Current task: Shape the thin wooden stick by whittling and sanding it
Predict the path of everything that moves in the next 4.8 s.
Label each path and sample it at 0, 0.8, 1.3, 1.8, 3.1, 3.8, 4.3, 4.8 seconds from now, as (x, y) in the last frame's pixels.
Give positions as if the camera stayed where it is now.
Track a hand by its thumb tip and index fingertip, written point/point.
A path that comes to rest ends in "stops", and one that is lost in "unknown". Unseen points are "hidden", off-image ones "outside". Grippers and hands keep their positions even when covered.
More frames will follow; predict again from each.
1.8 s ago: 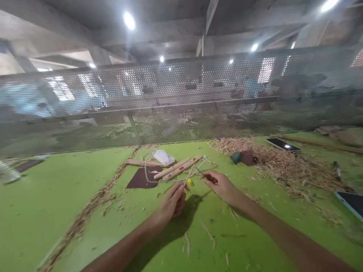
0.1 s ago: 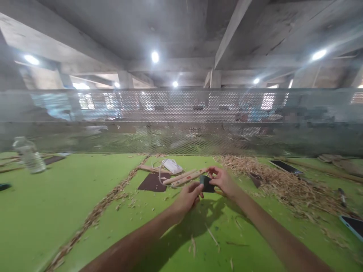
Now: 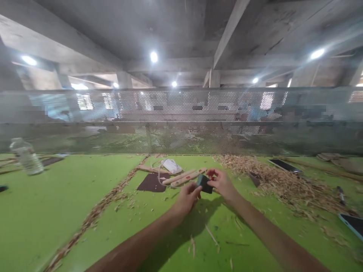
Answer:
thin wooden stick: (199, 198) (196, 193) (195, 191) hidden hidden hidden (195, 190) (196, 187)
dark green sandpaper piece: (205, 184) (203, 201) (206, 199) (203, 189) (194, 187) (194, 192) (194, 184) (198, 180)
left hand: (204, 185)/(200, 192) (199, 191)/(196, 191) (197, 194)/(200, 194) unknown
right hand: (208, 183)/(207, 175) (198, 194)/(196, 197) (203, 189)/(200, 186) (204, 184)/(201, 186) (200, 190)/(192, 183) (200, 189)/(196, 186) (199, 186)/(194, 182) (198, 185)/(192, 181)

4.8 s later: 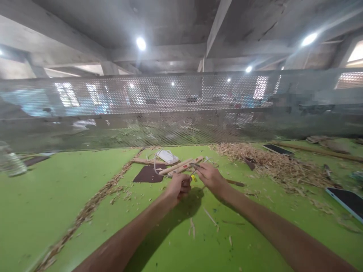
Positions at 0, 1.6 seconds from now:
right hand: (194, 172)/(188, 169) (205, 172)/(197, 176)

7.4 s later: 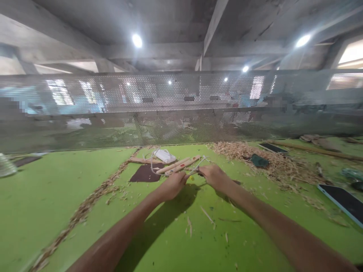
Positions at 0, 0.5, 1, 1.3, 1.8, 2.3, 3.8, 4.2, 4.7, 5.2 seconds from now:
thin wooden stick: (193, 173) (193, 172) (193, 170) (194, 163) (197, 162) (193, 159) (190, 163) (190, 163) stops
long carving knife: (236, 182) (236, 182) (236, 182) (236, 182) (216, 176) (225, 150) (195, 168) (195, 167) (205, 157) hidden
small brown sandpaper piece: (200, 172) (201, 170) (201, 171) (219, 154) (225, 166) stops
left hand: (189, 175)/(185, 185) (190, 175)/(185, 184) (191, 174)/(183, 184) (188, 168)/(185, 178) (189, 172)/(188, 181) (188, 171)/(179, 180) (188, 169)/(182, 178) (188, 168)/(181, 179) (189, 169)/(182, 180) (190, 170)/(183, 181)
right hand: (203, 171)/(198, 177) (203, 171)/(198, 175) (202, 170)/(198, 175) (221, 156)/(223, 149) (221, 180)/(225, 178) (222, 152)/(222, 159) (200, 168)/(191, 166) (202, 167)/(192, 166) (209, 160)/(200, 156) unknown

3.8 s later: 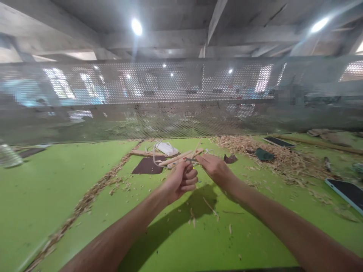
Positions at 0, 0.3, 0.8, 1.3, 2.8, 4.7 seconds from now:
long carving knife: (199, 160) (198, 160) (209, 150) hidden (197, 163) (196, 162)
right hand: (203, 161)/(194, 159) (205, 160)/(195, 158) (213, 152)/(204, 149) unknown

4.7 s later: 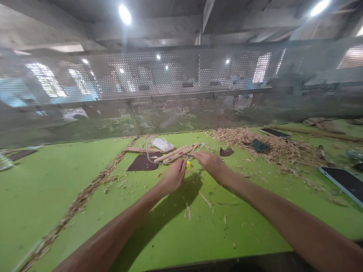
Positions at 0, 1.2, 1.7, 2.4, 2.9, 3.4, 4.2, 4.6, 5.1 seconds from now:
long carving knife: (192, 156) (190, 159) (191, 157) (194, 155) (205, 149) (191, 156) (193, 154) (195, 154) (201, 149)
left hand: (188, 159)/(185, 168) (187, 163)/(187, 169) (187, 166)/(185, 174) (181, 162)/(184, 163) (180, 163)/(184, 169) (184, 158)/(184, 167) stops

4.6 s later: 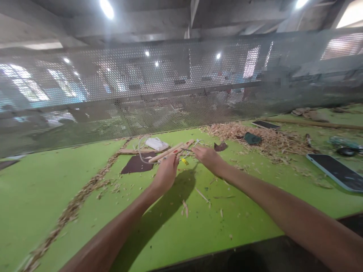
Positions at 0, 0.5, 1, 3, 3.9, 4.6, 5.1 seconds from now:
long carving knife: (191, 150) (195, 145) hidden (182, 151) stops

